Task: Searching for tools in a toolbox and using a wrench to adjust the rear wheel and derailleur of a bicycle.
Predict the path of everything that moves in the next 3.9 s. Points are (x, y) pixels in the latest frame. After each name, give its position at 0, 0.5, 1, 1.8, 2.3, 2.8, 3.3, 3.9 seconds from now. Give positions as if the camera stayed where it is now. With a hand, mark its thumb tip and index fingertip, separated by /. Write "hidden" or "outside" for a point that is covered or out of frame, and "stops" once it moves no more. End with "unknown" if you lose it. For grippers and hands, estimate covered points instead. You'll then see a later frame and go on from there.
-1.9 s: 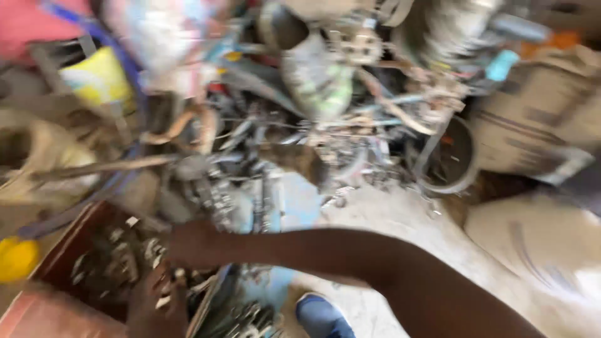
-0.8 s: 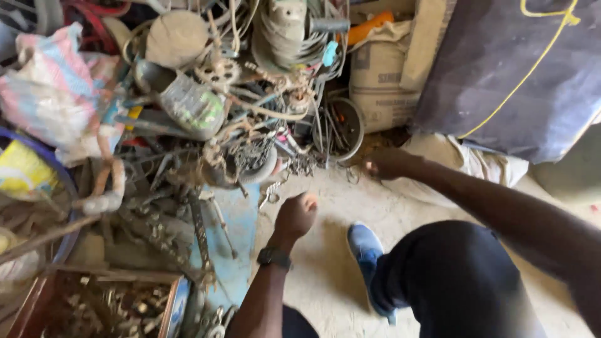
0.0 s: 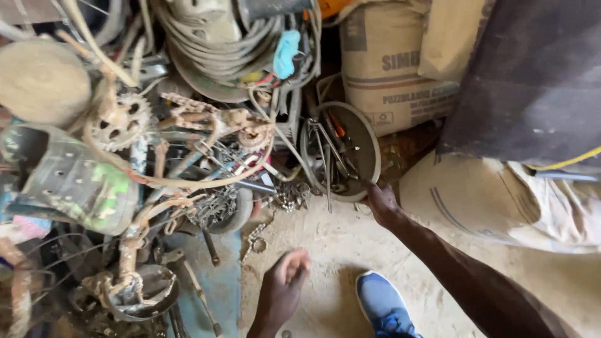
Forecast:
grey plastic tool basin: (342, 152) (345, 223) (337, 228) (318, 254) stops
long silver ring wrench: hidden hidden hidden (323, 256) (322, 256) (380, 229) (394, 235) (371, 247)
long screwdriver with grey-green handle: (328, 174) (328, 174) (328, 174) (328, 174) (328, 174) (312, 258) (293, 253) (279, 248)
left hand: (308, 263)/(307, 252) (313, 241)/(306, 229) (316, 256)/(300, 232) (290, 283)/(275, 256) (309, 283)/(299, 265) (317, 286)/(314, 290) (289, 276)/(291, 279) (279, 270)/(279, 277)
right hand: (362, 181)/(356, 178) (366, 270)/(356, 257) (364, 246)/(368, 244) (351, 260)/(354, 244) (321, 247)/(326, 241) (394, 220)/(386, 223) (410, 217)/(400, 228) (381, 226)/(374, 239)

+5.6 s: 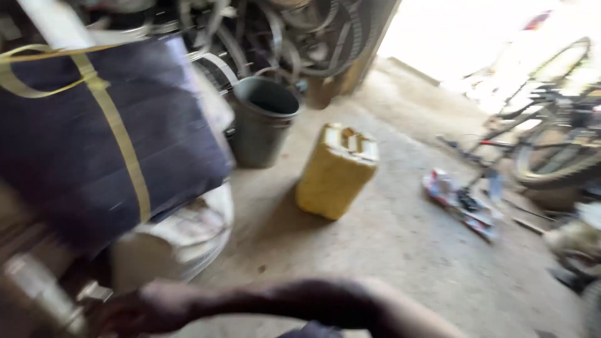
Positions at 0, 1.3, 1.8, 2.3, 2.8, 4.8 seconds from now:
long silver ring wrench: hidden (213, 209) (205, 215) (208, 221) (210, 224) hidden
long screwdriver with grey-green handle: hidden (202, 206) (194, 214) (198, 219) (199, 224) hidden
orange-handled pliers: (272, 206) (272, 206) (272, 206) (276, 227) (278, 217) hidden
right hand: (128, 319)/(108, 314) (269, 194)/(262, 187) (278, 204)/(267, 203) (278, 217)/(265, 210) (278, 227)/(273, 224) (281, 218)/(279, 209)

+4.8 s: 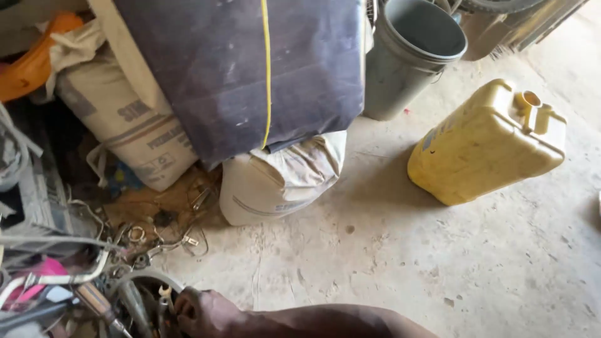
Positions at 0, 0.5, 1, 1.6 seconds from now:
right hand: (183, 321)/(177, 311) (188, 316)/(185, 312) (179, 325)/(189, 322) outside

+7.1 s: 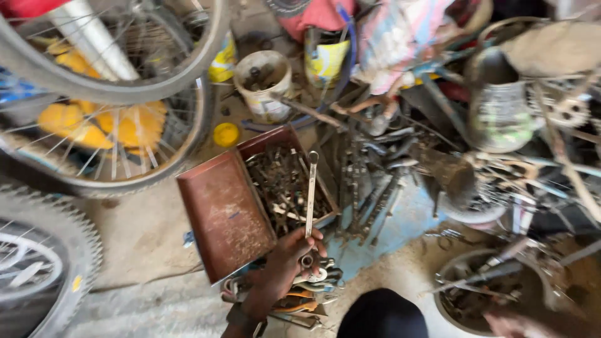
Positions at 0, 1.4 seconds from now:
long silver ring wrench: (311, 202) outside
left hand: (315, 235)/(323, 240) outside/(593, 257)

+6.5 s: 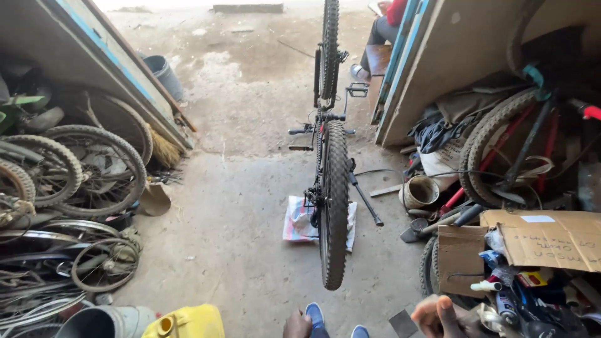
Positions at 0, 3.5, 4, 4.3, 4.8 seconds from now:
long silver ring wrench: hidden (224, 145) (217, 75) (213, 36) (255, 22)
right hand: (448, 295)/(414, 316) (224, 151)/(220, 153) unknown

